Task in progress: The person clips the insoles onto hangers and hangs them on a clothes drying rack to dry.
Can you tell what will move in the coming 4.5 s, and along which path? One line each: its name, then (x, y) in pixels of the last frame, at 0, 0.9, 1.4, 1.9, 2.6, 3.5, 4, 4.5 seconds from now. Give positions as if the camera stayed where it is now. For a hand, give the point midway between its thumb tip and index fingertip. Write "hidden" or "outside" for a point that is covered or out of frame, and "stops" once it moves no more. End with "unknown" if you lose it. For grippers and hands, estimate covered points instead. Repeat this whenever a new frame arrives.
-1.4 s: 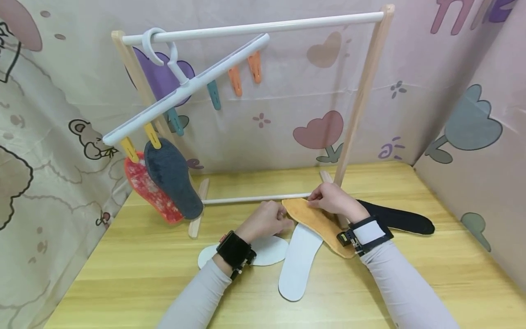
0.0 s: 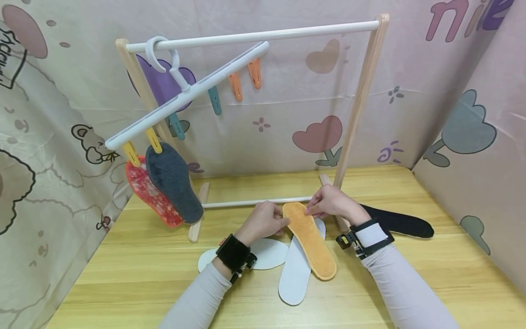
orange fuzzy insole: (310, 239) (311, 240) (305, 227) (301, 214) (295, 203) (292, 196) (287, 191) (282, 191)
left hand: (293, 227) (294, 226) (288, 211) (286, 207) (282, 197) (280, 189) (276, 184) (273, 182)
right hand: (311, 214) (311, 214) (311, 203) (308, 195) (305, 187) (304, 181) (302, 179) (300, 179)

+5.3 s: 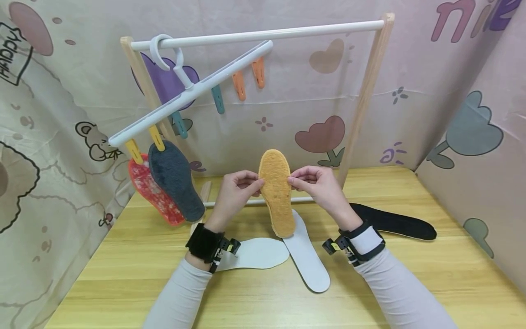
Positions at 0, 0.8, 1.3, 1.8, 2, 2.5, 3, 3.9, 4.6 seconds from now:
orange fuzzy insole: (277, 192) (266, 194) (261, 193) (254, 193) (250, 193) (235, 191) (225, 186) (214, 183) (208, 182)
left hand: (267, 182) (256, 183) (251, 182) (243, 183) (239, 183) (223, 181) (212, 176) (200, 173) (192, 171)
right hand: (294, 180) (283, 183) (279, 181) (271, 182) (266, 182) (253, 170) (234, 150) (207, 134) (185, 120)

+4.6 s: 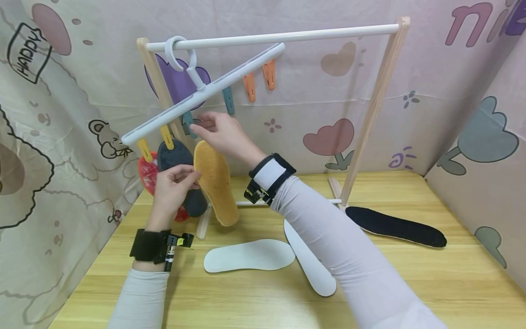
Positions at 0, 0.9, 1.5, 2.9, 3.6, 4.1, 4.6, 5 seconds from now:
right hand: (195, 120) (184, 114) (187, 114) stops

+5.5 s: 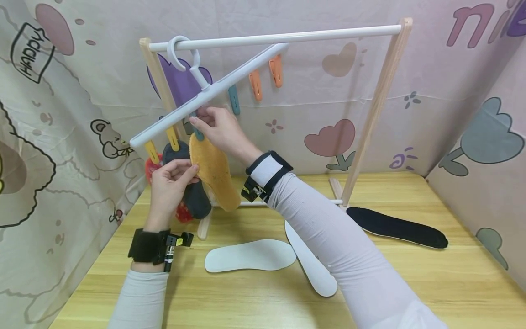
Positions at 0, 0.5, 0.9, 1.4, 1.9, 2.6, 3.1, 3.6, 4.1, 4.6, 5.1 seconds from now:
orange fuzzy insole: (214, 171) (211, 169) (211, 168) (206, 162) stops
left hand: (197, 165) (195, 166) (194, 168) (200, 169) (213, 172) (244, 182) (272, 189) (297, 198) (318, 206) (340, 214) (359, 223)
right hand: (193, 116) (198, 119) (205, 123) (215, 128) (232, 139) (264, 165) (287, 174) (308, 180) (331, 189) (351, 198) (369, 204)

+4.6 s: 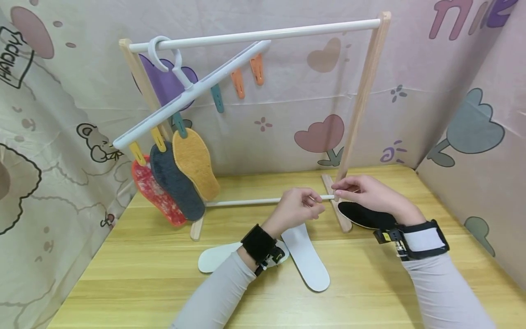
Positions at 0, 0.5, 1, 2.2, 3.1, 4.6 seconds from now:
black insole: (374, 218) (374, 218) (384, 220) (383, 223) (386, 224) (380, 228)
left hand: (330, 209) (348, 218) (358, 224) (364, 237) (364, 237) (352, 228)
right hand: (340, 193) (358, 198) (366, 200) (369, 210) (375, 209) (370, 203)

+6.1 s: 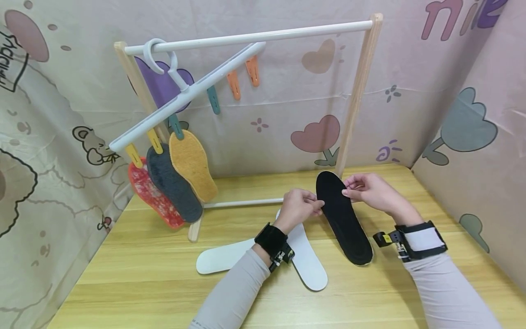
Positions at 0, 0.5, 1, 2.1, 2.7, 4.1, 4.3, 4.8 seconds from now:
black insole: (344, 218) (333, 215) (319, 209) (298, 204) (285, 200) (254, 185) (251, 184) (246, 181)
left hand: (328, 206) (319, 200) (309, 194) (289, 188) (274, 185) (241, 170) (238, 169) (234, 166)
right hand: (349, 192) (341, 188) (333, 184) (314, 180) (299, 177) (267, 163) (264, 162) (259, 158)

